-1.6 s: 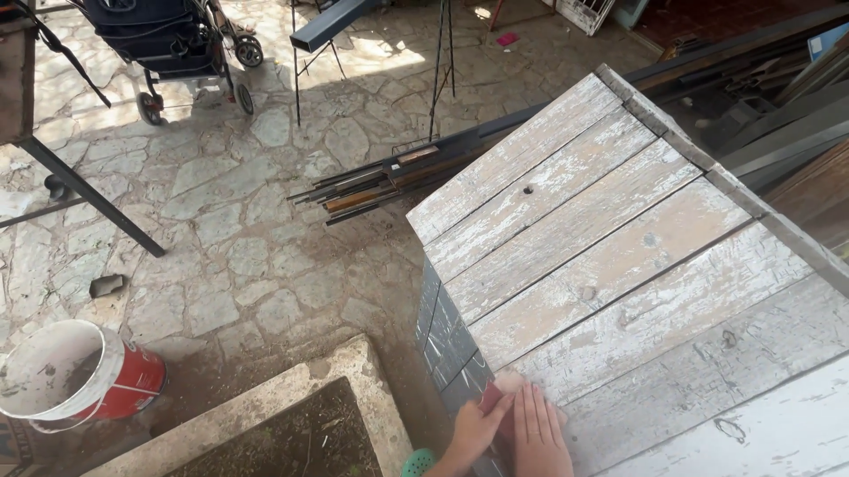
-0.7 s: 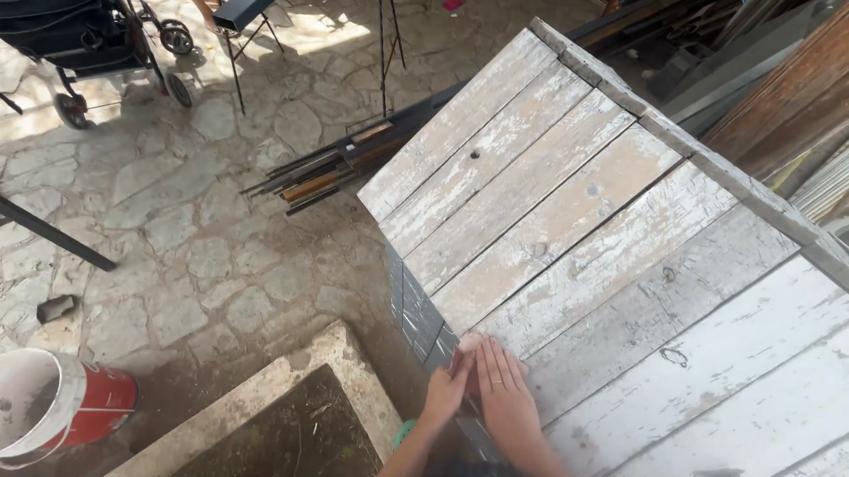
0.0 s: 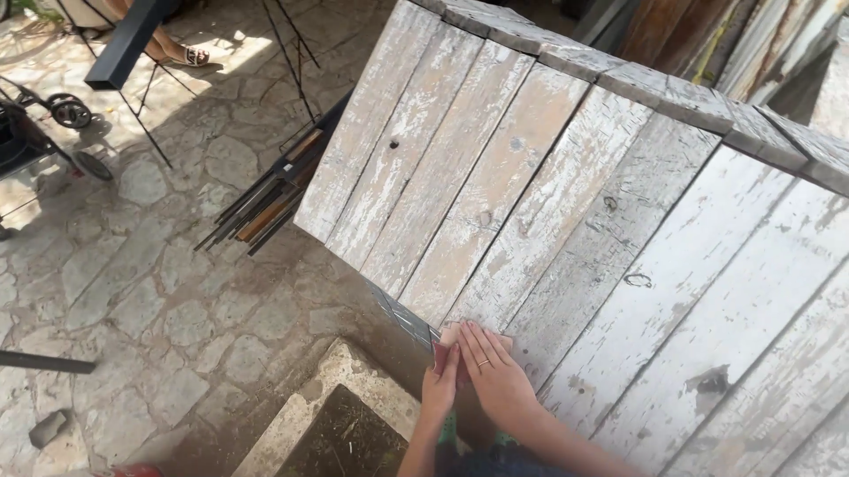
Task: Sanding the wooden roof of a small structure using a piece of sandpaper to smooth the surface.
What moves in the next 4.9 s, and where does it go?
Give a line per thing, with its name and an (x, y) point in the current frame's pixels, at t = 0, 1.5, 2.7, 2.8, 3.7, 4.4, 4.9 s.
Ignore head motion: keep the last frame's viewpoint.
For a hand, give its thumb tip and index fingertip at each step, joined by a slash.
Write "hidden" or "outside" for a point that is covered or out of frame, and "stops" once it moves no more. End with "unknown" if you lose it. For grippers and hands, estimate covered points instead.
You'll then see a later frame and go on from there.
reddish sandpaper sheet: (451, 344) (518, 233) (454, 368) (451, 373) (404, 317) (397, 161) (547, 131)
left hand: (458, 348)/(463, 368) (389, 390)/(401, 414) (461, 381)/(445, 362) (452, 390)/(429, 368) (431, 332)/(419, 299) (445, 186)/(442, 149) (583, 158)/(596, 120)
right hand: (473, 378)/(460, 339) (526, 260)/(518, 220) (467, 358)/(447, 374) (468, 363)/(444, 383) (432, 289)/(394, 303) (505, 280)/(481, 274) (644, 348)/(618, 324)

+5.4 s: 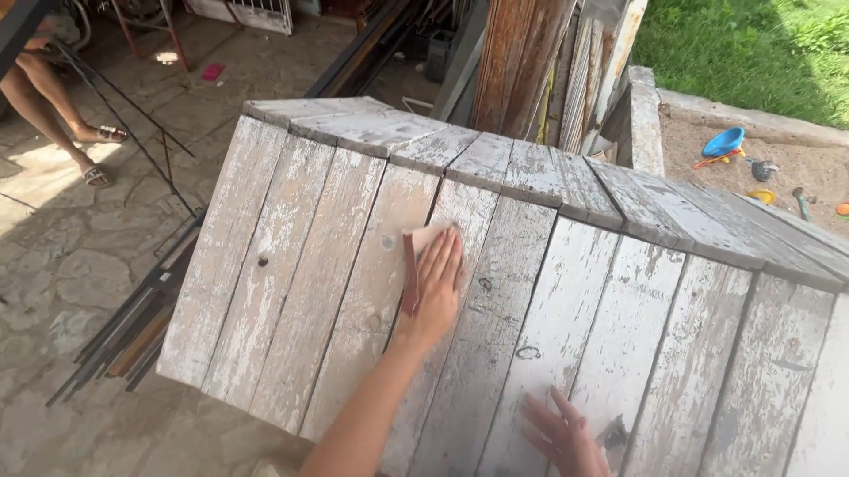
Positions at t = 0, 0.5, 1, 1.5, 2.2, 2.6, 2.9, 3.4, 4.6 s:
reddish sandpaper sheet: (421, 258) (429, 238) (437, 278) (445, 296) (414, 306) (410, 296) (414, 274) (399, 384) (392, 414)
left hand: (461, 281)/(460, 247) (465, 259)/(464, 225) (470, 289)/(475, 253) (467, 314)/(487, 276) (445, 323)/(451, 287) (446, 311)/(443, 273) (457, 284)/(450, 253) (436, 397)/(438, 366) (431, 410)/(415, 377)
right hand: (589, 425)/(557, 396) (703, 347)/(726, 315) (714, 221)/(761, 206) (720, 225)/(765, 211) (725, 222)/(768, 211) (728, 225)/(758, 214) (729, 224)/(759, 213) (724, 221)/(760, 207) (717, 219)/(751, 212)

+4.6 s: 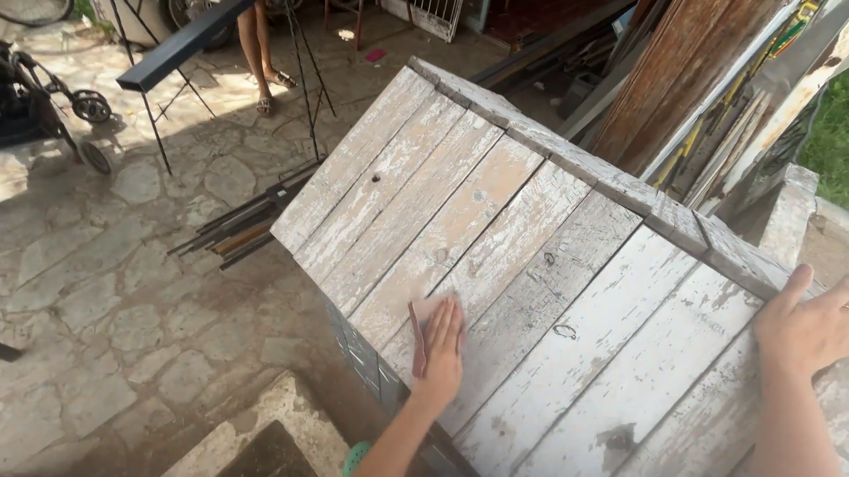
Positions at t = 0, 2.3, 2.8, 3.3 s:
reddish sandpaper sheet: (426, 325) (311, 453) (293, 445) (389, 380)
left hand: (459, 338)/(457, 305) (324, 453)/(317, 425) (320, 418)/(302, 384) (436, 389)/(420, 358)

